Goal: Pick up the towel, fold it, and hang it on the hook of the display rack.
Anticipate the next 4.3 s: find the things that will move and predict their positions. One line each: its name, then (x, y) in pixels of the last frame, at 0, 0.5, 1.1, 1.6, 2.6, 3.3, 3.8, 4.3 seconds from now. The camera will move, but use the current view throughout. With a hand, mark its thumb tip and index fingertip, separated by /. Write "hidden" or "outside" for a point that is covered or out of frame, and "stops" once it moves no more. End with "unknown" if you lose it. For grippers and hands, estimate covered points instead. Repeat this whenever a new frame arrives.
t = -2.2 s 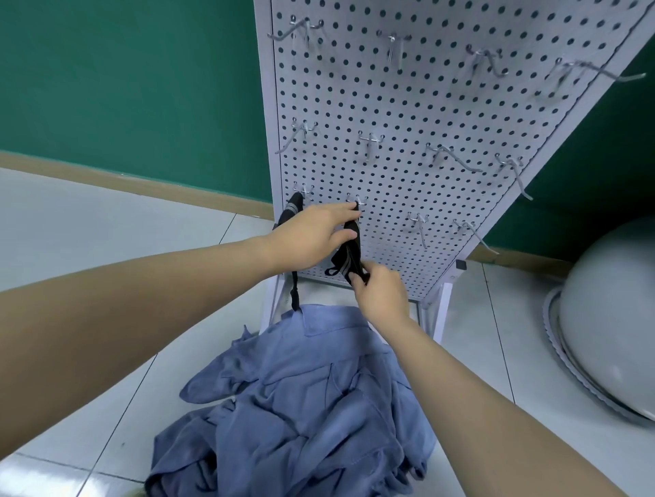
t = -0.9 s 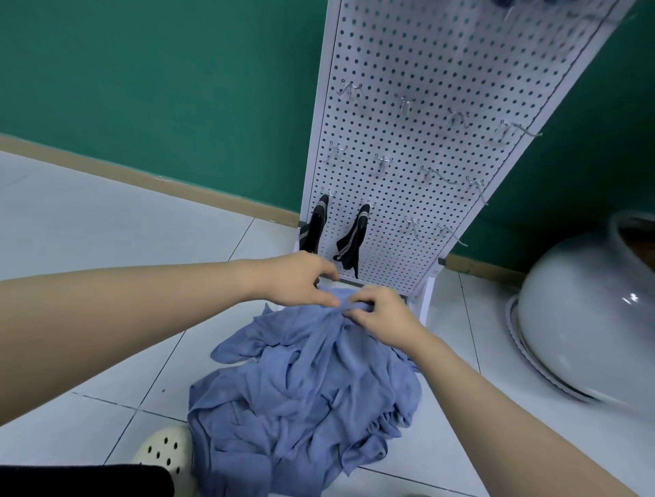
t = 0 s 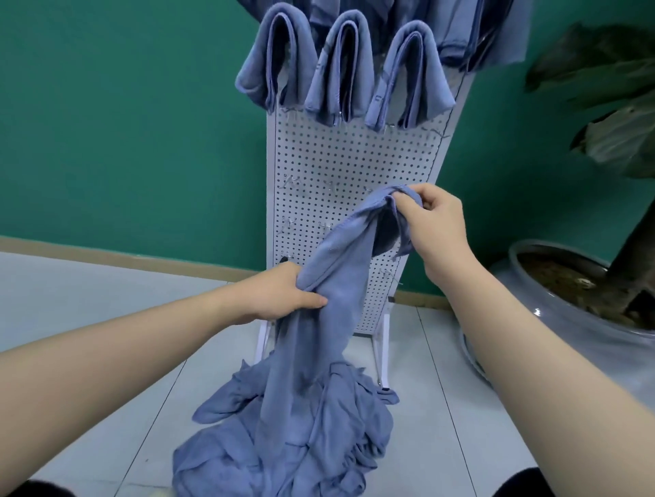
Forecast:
blue towel: (325, 302) (312, 321) (288, 329) (296, 324) (324, 313) (320, 305) (320, 295) (314, 294)
left hand: (325, 300)/(327, 300) (304, 332)/(290, 327) (295, 269)/(297, 275) (308, 271)/(317, 275) (282, 259)/(288, 266) (253, 242)/(265, 251) (240, 235)/(252, 241) (234, 228)/(239, 247)
right hand: (397, 197)/(393, 205) (391, 272)/(390, 279) (315, 294)/(316, 320) (310, 283)/(297, 288) (375, 247)/(368, 257) (397, 258)/(385, 251) (396, 245)/(386, 259) (398, 244)/(392, 258)

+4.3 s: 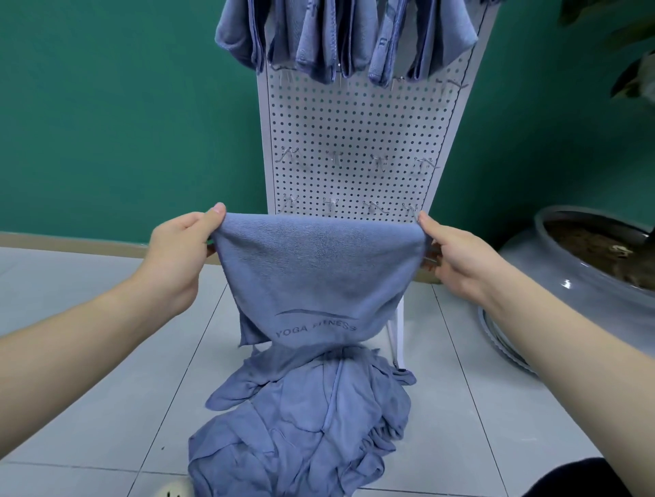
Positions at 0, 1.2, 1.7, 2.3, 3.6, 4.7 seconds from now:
blue towel: (320, 277) (323, 305) (310, 315) (305, 325) (304, 293) (329, 296)
left hand: (223, 206)/(230, 228) (239, 265)/(235, 271) (280, 252)/(271, 263) (300, 263)/(316, 262) (265, 216)/(273, 235) (313, 258)/(301, 238)
right hand: (412, 215)/(406, 232) (401, 263)/(397, 266) (343, 259)/(341, 273) (309, 250)/(299, 277) (341, 225)/(327, 241) (338, 217)/(329, 238)

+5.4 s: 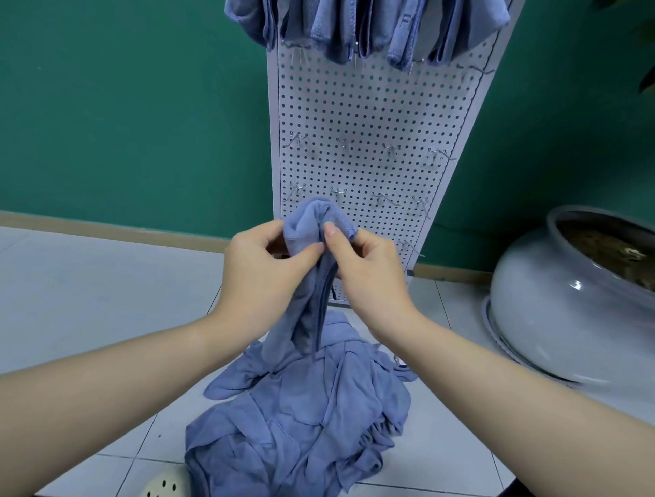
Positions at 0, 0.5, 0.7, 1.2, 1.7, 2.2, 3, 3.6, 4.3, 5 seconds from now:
blue towel: (309, 282) (319, 282) (312, 293) (323, 280) (329, 256) (365, 257) (330, 276) (286, 259) (323, 257) (423, 121)
left hand: (320, 245)/(314, 246) (318, 250)/(322, 231) (317, 245)/(313, 234) (332, 260)/(330, 237) (350, 295)/(343, 275) (326, 334)/(327, 331) (336, 257)/(338, 253) (298, 210)/(308, 215) (308, 237)/(321, 215) (424, 69)/(471, 20)
right hand: (320, 217)/(327, 260) (334, 222)/(344, 265) (317, 225)/(339, 266) (340, 203)/(324, 208) (362, 162)/(334, 175) (440, 151)/(417, 170) (402, 184)/(396, 212) (336, 248)/(336, 179) (350, 232)/(368, 248) (470, 96)/(507, 114)

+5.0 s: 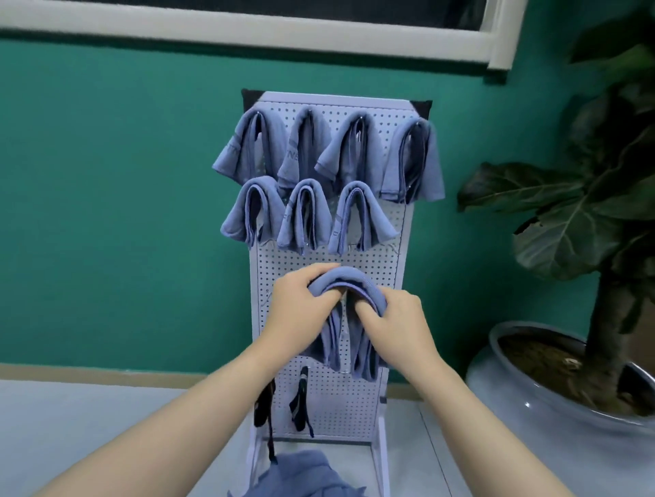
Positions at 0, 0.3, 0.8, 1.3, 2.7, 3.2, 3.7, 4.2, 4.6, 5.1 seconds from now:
blue towel: (346, 307) (412, 219) (428, 180) (416, 198) (375, 258) stops
blue towel: hidden hidden hidden hidden outside outside outside (296, 475) (294, 394) (307, 383)
left hand: (334, 292)/(352, 273) (394, 210)/(412, 211) (403, 174)/(402, 180) (389, 201)/(404, 201) (266, 424)/(268, 422) outside/(280, 496) (290, 491)/(293, 496) (299, 428)/(301, 427) (294, 396)/(288, 356) (312, 413)/(316, 387)
right hand: (365, 302)/(380, 320) (424, 220)/(417, 225) (436, 179)/(423, 172) (421, 201)/(408, 190) (347, 438)/(344, 433) outside outside (310, 446)/(306, 438) (310, 342)/(300, 347) (317, 277)/(321, 291)

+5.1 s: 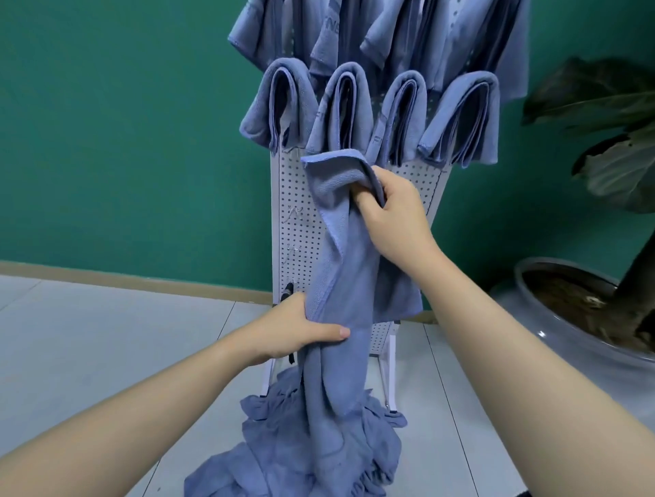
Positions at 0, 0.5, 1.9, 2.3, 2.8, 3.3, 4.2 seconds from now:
blue towel: (343, 302) (307, 336) (324, 336) (330, 334) (326, 327) (331, 325) (318, 313)
left hand: (347, 332)/(349, 307) (314, 316)/(315, 312) (315, 303)/(306, 305) (324, 314)/(329, 292) (282, 279)/(286, 293) (262, 273)/(276, 284) (251, 258)/(272, 259)
right hand: (361, 187)/(364, 205) (364, 272)/(370, 274) (345, 293)/(324, 299) (357, 284)/(336, 288) (375, 271)/(354, 280) (402, 266)/(387, 278) (406, 264)/(395, 273)

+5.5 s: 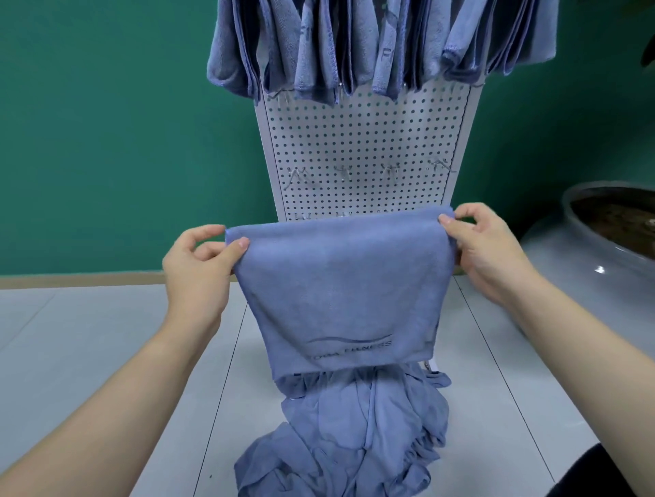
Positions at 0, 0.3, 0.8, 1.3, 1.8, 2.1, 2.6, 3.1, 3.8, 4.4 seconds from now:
blue towel: (346, 292) (328, 325) (331, 336) (341, 345) (337, 347) (350, 335) (344, 314) (356, 307) (342, 319) (347, 317)
left hand: (243, 241)/(226, 231) (246, 278)/(245, 283) (307, 277)/(302, 284) (332, 293)/(348, 289) (341, 286)/(333, 255) (334, 331)/(319, 323) (296, 246)/(305, 257) (322, 270)/(326, 261) (333, 272)/(325, 252) (342, 290)/(349, 290)
right hand: (442, 217)/(444, 221) (401, 277)/(396, 278) (359, 284)/(356, 294) (343, 286)/(334, 306) (344, 285)/(333, 291) (362, 261)/(371, 287) (368, 244)/(379, 270) (399, 227)/(419, 262) (351, 269)/(355, 290) (357, 270)/(371, 302)

